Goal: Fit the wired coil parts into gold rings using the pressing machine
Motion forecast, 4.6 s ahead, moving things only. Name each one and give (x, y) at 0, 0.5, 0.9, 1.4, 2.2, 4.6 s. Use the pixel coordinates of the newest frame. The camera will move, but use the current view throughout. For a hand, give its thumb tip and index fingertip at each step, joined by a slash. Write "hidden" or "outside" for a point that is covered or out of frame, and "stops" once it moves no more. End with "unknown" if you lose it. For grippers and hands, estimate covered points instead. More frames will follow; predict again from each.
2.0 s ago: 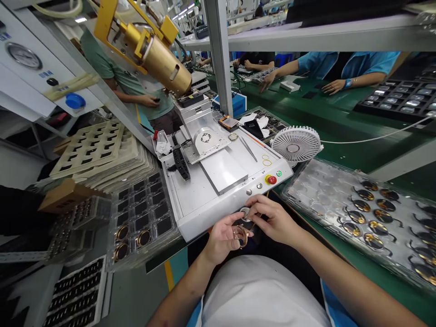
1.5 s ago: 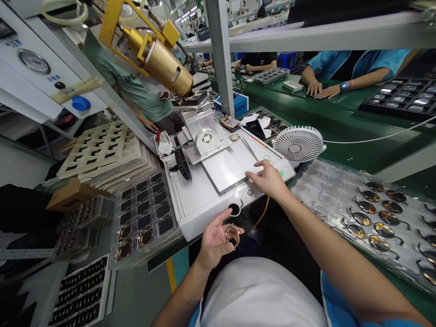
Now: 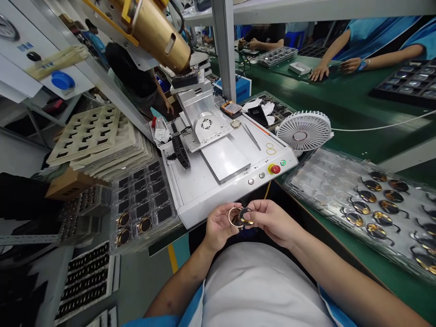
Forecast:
black wired coil: (246, 216) (240, 219) (241, 220) (241, 222) (232, 217) hidden
left hand: (238, 231)/(234, 206) (244, 236)/(234, 207) (245, 236)/(235, 208) (244, 236)/(236, 212) (244, 229)/(234, 205) (151, 220)/(148, 235)
right hand: (241, 218)/(250, 217) (240, 222)/(248, 212) (240, 222)/(247, 212) (235, 222)/(247, 221) (243, 165)/(254, 172) (236, 134)/(238, 126)

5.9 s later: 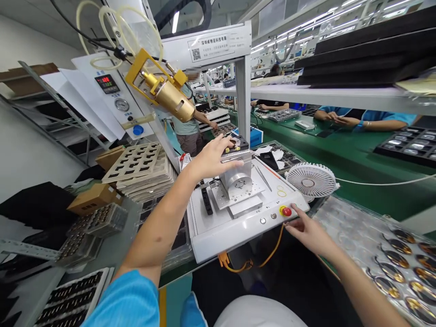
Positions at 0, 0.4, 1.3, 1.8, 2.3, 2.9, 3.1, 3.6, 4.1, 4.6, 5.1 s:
gold ring: hidden (293, 231) (256, 260) (262, 269) (271, 277) (250, 264) (248, 266) (263, 272) (263, 279) (245, 255) (249, 260)
black wired coil: (402, 234) (402, 234) (402, 234) (400, 230) (274, 246) (256, 239) (251, 236) (256, 228) (263, 239) (258, 251) (251, 258)
left hand: (241, 165)/(235, 148) (242, 242)/(242, 235) (259, 264)/(257, 250) (262, 272)/(260, 258) (275, 296)/(273, 252) (251, 270)/(253, 242) (248, 274)/(248, 240) (269, 287)/(258, 242) (271, 300)/(267, 257) (246, 265)/(242, 242) (255, 283)/(245, 245)
right hand: (285, 226)/(286, 207) (288, 235)/(285, 214) (335, 229)/(334, 224) (386, 232)/(387, 229) (275, 245)/(266, 239) (261, 212)/(262, 215) (261, 197)/(265, 195) (253, 235)/(250, 227) (259, 243)/(258, 242) (255, 250)/(260, 255) (248, 261)/(256, 252)

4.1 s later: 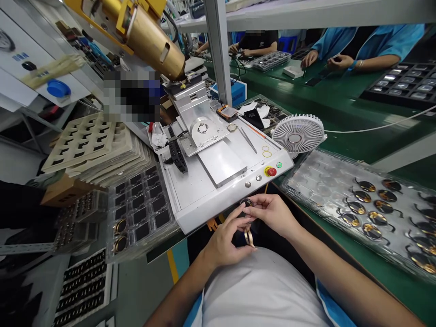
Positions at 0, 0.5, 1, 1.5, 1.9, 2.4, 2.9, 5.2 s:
gold ring: (249, 237) (230, 221) (234, 225) (236, 227) (235, 226) (227, 218) (230, 219) hidden
black wired coil: (247, 204) (242, 219) (235, 225) (238, 227) (238, 225) (228, 218) (229, 221) hidden
left hand: (255, 253)/(252, 219) (230, 232)/(227, 210) (241, 243)/(230, 213) (241, 244)/(230, 214) (240, 241)/(229, 214) (229, 228)/(222, 210) (238, 233)/(223, 205) (124, 219)/(123, 230)
right hand: (243, 209)/(242, 207) (238, 218)/(245, 219) (232, 228)/(241, 217) (235, 230)/(241, 216) (230, 227)/(240, 217) (221, 218)/(235, 218) unknown

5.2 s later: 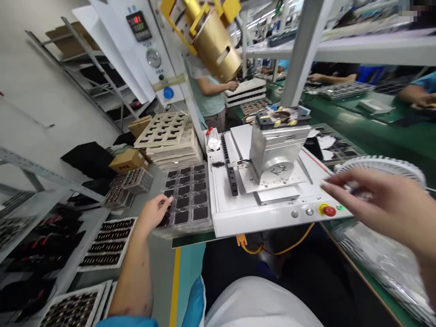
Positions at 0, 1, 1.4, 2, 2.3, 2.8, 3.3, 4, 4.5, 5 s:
gold ring: (282, 113) (358, 160) (329, 227) (326, 232) (293, 249) (282, 251) (289, 254) (298, 265) (278, 260) (269, 252)
gold ring: (166, 203) (289, 111) (292, 106) (292, 106) (292, 106) hidden hidden hidden hidden hidden
black wired coil: outside outside outside outside outside outside outside (324, 246) (292, 241) (281, 224)
left hand: (175, 198)/(170, 206) (292, 119)/(282, 124) (290, 161)/(279, 134) (280, 257)/(280, 249) (292, 257)/(290, 235) (284, 259)/(282, 238) (289, 265)/(286, 244) (305, 287)/(301, 252) (279, 270)/(284, 236) (274, 267)/(270, 224)
right hand: (323, 190)/(327, 191) (360, 174)/(355, 160) (324, 229)/(328, 203) (316, 235)/(321, 211) (286, 268)/(294, 229) outside outside (317, 245)/(307, 233) (293, 239)/(289, 243) (300, 190)/(310, 185)

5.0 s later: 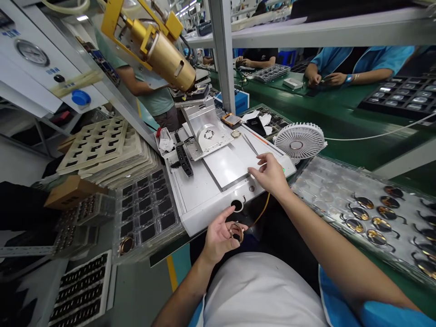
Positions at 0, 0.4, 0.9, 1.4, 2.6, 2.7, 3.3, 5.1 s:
gold ring: (236, 233) (252, 238) (252, 237) (238, 223) (238, 226) (240, 227) (236, 219) hidden
black wired coil: (237, 205) (243, 199) (251, 205) (249, 222) (241, 224) (242, 224) (238, 218) hidden
left hand: (239, 245)/(234, 208) (261, 252)/(249, 212) (260, 252)/(253, 218) (241, 237)/(233, 216) (245, 240)/(232, 217) (246, 240)/(233, 217) (239, 229)/(232, 210) (260, 234)/(260, 228)
right hand: (250, 169)/(256, 162) (241, 207)/(238, 202) (246, 211)/(246, 208) (244, 222)/(249, 224) (233, 227)/(243, 223) (233, 227)/(245, 226) (244, 169)/(253, 175) unknown

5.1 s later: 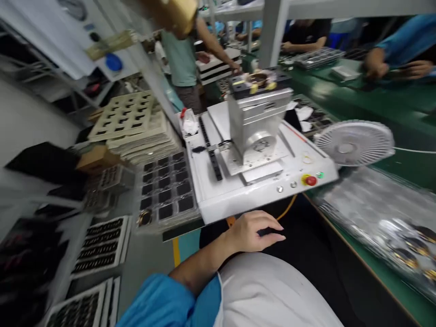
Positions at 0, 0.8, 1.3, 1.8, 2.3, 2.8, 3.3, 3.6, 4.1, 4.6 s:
gold ring: (257, 79) (257, 79) (256, 78) (313, 42) (328, 187) (308, 195) (286, 229) (282, 229) (279, 231) (295, 254)
gold ring: (144, 218) (144, 217) (201, 157) (266, 72) (261, 72) (273, 59) (273, 59) (273, 59) hidden hidden
black wired coil: (431, 232) (431, 232) (431, 232) (431, 232) (431, 232) (431, 232) (431, 232) (431, 232) (427, 223) (303, 221)
left hand: (286, 240)/(286, 233) (152, 218)/(150, 227) (202, 172)/(201, 171) (264, 79)/(261, 91) (277, 124)/(269, 83) (265, 185)/(264, 158) (282, 235)/(279, 216) (284, 234)/(278, 218) (283, 238)/(277, 222) (298, 275)/(293, 226)

